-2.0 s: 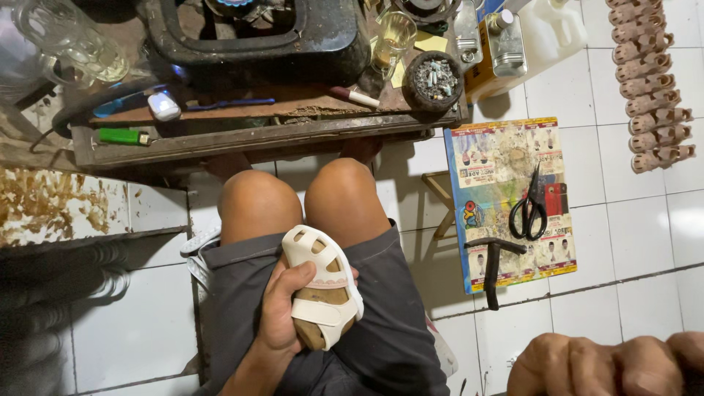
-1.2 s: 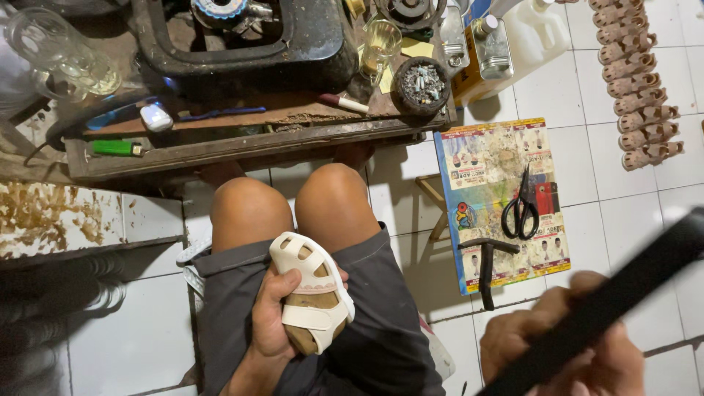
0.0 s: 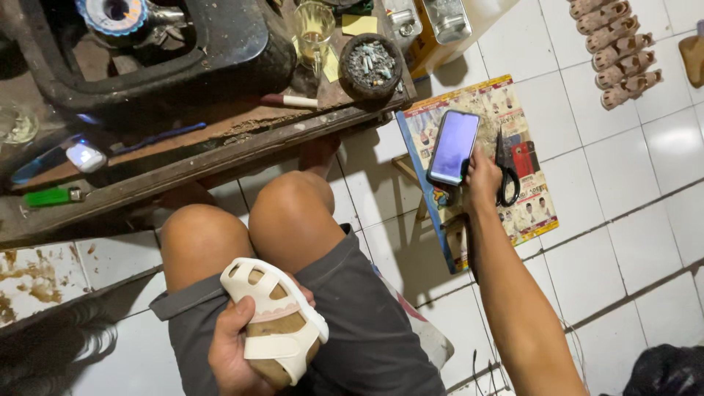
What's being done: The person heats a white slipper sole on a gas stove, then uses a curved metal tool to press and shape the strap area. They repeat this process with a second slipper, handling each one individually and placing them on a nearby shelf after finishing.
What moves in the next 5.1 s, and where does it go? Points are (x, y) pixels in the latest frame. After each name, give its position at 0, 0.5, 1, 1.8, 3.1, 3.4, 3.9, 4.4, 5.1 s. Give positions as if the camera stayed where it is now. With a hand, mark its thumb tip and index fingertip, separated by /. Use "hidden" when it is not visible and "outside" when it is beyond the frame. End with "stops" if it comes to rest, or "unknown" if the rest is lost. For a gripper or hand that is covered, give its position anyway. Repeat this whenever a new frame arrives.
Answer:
small white sandal on a shoe last: (276, 320) (283, 315) (281, 304) (276, 307) (304, 304) (317, 310) (310, 326) (251, 299) (251, 295)
dark T-shaped cobbler's hammer: (466, 231) (464, 258) (367, 313) (328, 297) (328, 223) (309, 216) (315, 232) (388, 337) (365, 292)
left hand: (241, 303)/(278, 275) (250, 291)/(288, 274) (250, 280)/(282, 263) (266, 288)/(275, 264) (318, 322)/(305, 290) (327, 329)/(310, 297) (322, 346)/(301, 300) (182, 326)/(213, 256) (226, 302)/(230, 248)
right hand: (478, 137)/(464, 142) (454, 234)/(457, 214) (380, 311)/(353, 304) (352, 308)/(333, 292) (362, 275)/(334, 270) (352, 273)/(322, 271) (365, 265)/(343, 272) (405, 307)/(364, 297) (355, 309)/(338, 295)

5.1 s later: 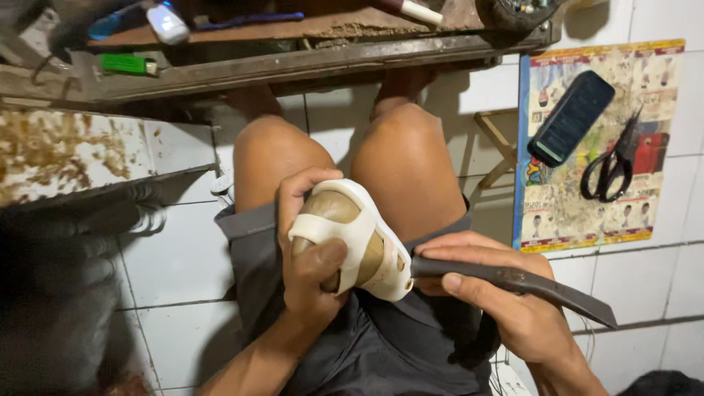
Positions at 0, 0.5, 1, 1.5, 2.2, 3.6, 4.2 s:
small white sandal on a shoe last: (352, 240) (353, 241) (354, 247) (359, 249) (366, 253) (455, 306) (438, 347)
dark T-shaped cobbler's hammer: (508, 283) (497, 258) (493, 220) (506, 242) (499, 241) (572, 251) (572, 251)
left hand: (331, 242)/(331, 178) (345, 241)/(346, 178) (354, 246)/(364, 186) (358, 233)/(370, 182) (373, 265)/(372, 199) (501, 385)/(459, 226) outside/(465, 312)
right hand: (451, 282)/(430, 260) (438, 268)/(416, 246) (439, 256)/(411, 244) (442, 256)/(416, 238) (448, 249)/(424, 230) (458, 351)/(495, 296) outside/(443, 270)

